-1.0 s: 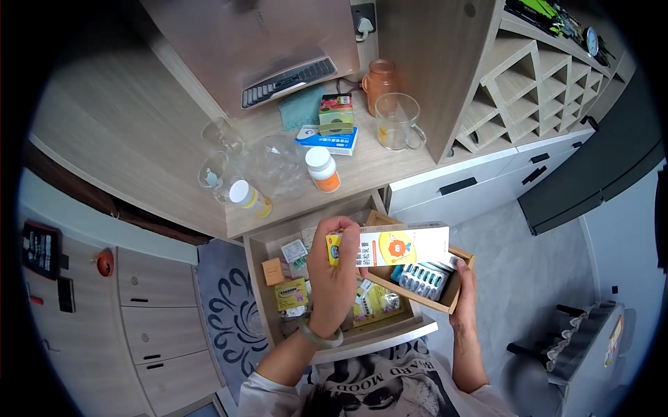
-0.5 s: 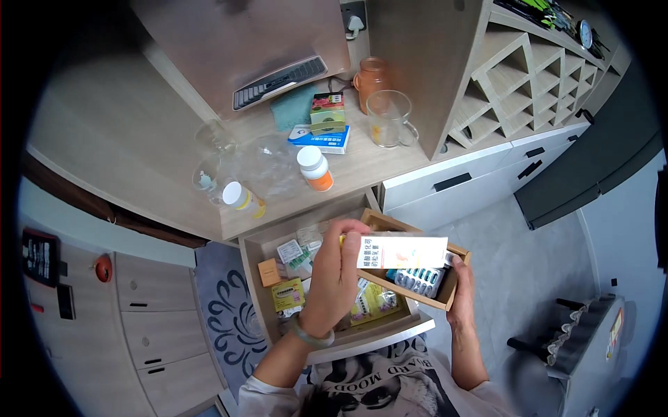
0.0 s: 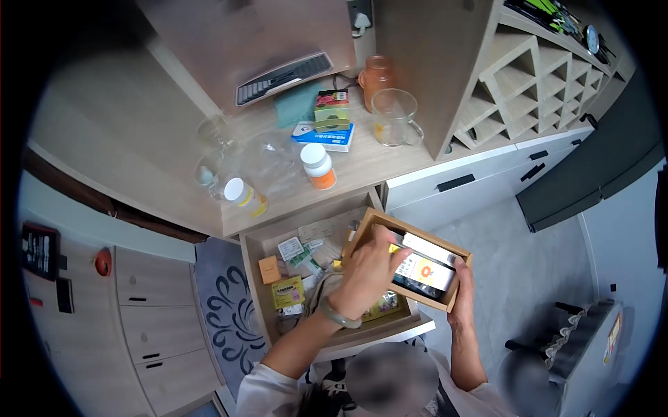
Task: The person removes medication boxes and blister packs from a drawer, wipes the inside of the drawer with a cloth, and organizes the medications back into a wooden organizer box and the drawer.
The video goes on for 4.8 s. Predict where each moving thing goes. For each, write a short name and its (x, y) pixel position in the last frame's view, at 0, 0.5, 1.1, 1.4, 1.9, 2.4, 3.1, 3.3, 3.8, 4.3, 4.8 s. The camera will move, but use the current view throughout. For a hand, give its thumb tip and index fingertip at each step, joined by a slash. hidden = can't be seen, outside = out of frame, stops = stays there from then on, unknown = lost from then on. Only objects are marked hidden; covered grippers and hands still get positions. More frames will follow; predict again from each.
white and yellow medicine box: (420, 269) (416, 273) (430, 265) (429, 259) (428, 258) (427, 259) (425, 258) (425, 260) (419, 263) (389, 280) (323, 310)
wooden organizer box: (409, 261) (422, 264) (419, 263) (419, 260) (418, 258) (417, 258) (418, 257) (423, 257) (416, 264) (383, 279) (326, 310)
yellow and orange sachet: (288, 293) (288, 293) (285, 291) (298, 286) (366, 315) (327, 313) (298, 322) (308, 315) (348, 249) (289, 306) (283, 338)
yellow and orange sachet: (380, 304) (380, 304) (380, 304) (380, 304) (384, 296) (355, 282) (333, 285) (349, 269) (371, 204) (302, 259) (272, 309)
left hand: (405, 251)/(389, 241) (405, 264)/(394, 239) (281, 301)/(289, 288) (287, 287)/(293, 268) (372, 294)/(375, 280) (338, 289)/(336, 285) (298, 296)/(320, 282) (323, 277)/(337, 259) (359, 209)/(359, 180) (286, 268)/(282, 246) (284, 320)/(277, 317)
right hand: (461, 259)/(452, 253) (471, 261)/(455, 256) (476, 258)/(460, 251) (476, 255)/(461, 249) (474, 255)/(460, 249) (473, 258)/(459, 251) (471, 258)/(457, 251) (469, 258)/(456, 252) (466, 259)/(454, 253) (432, 272)/(430, 257) (358, 286)/(364, 269)

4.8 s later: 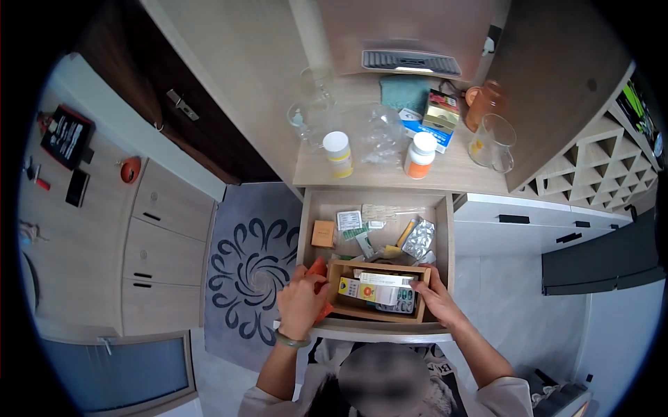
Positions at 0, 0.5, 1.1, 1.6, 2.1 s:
white and yellow medicine box: (367, 291) (359, 289) (386, 296) (374, 300) (382, 296)
yellow and orange sachet: (322, 305) (327, 308) (332, 309) stops
left hand: (329, 288)/(321, 283) (335, 293)/(325, 286) (340, 292)/(328, 287) stops
right hand: (413, 279)/(418, 265) (362, 293)/(358, 281) (388, 307)/(378, 285) (359, 292)/(358, 274) (382, 305)/(373, 282)

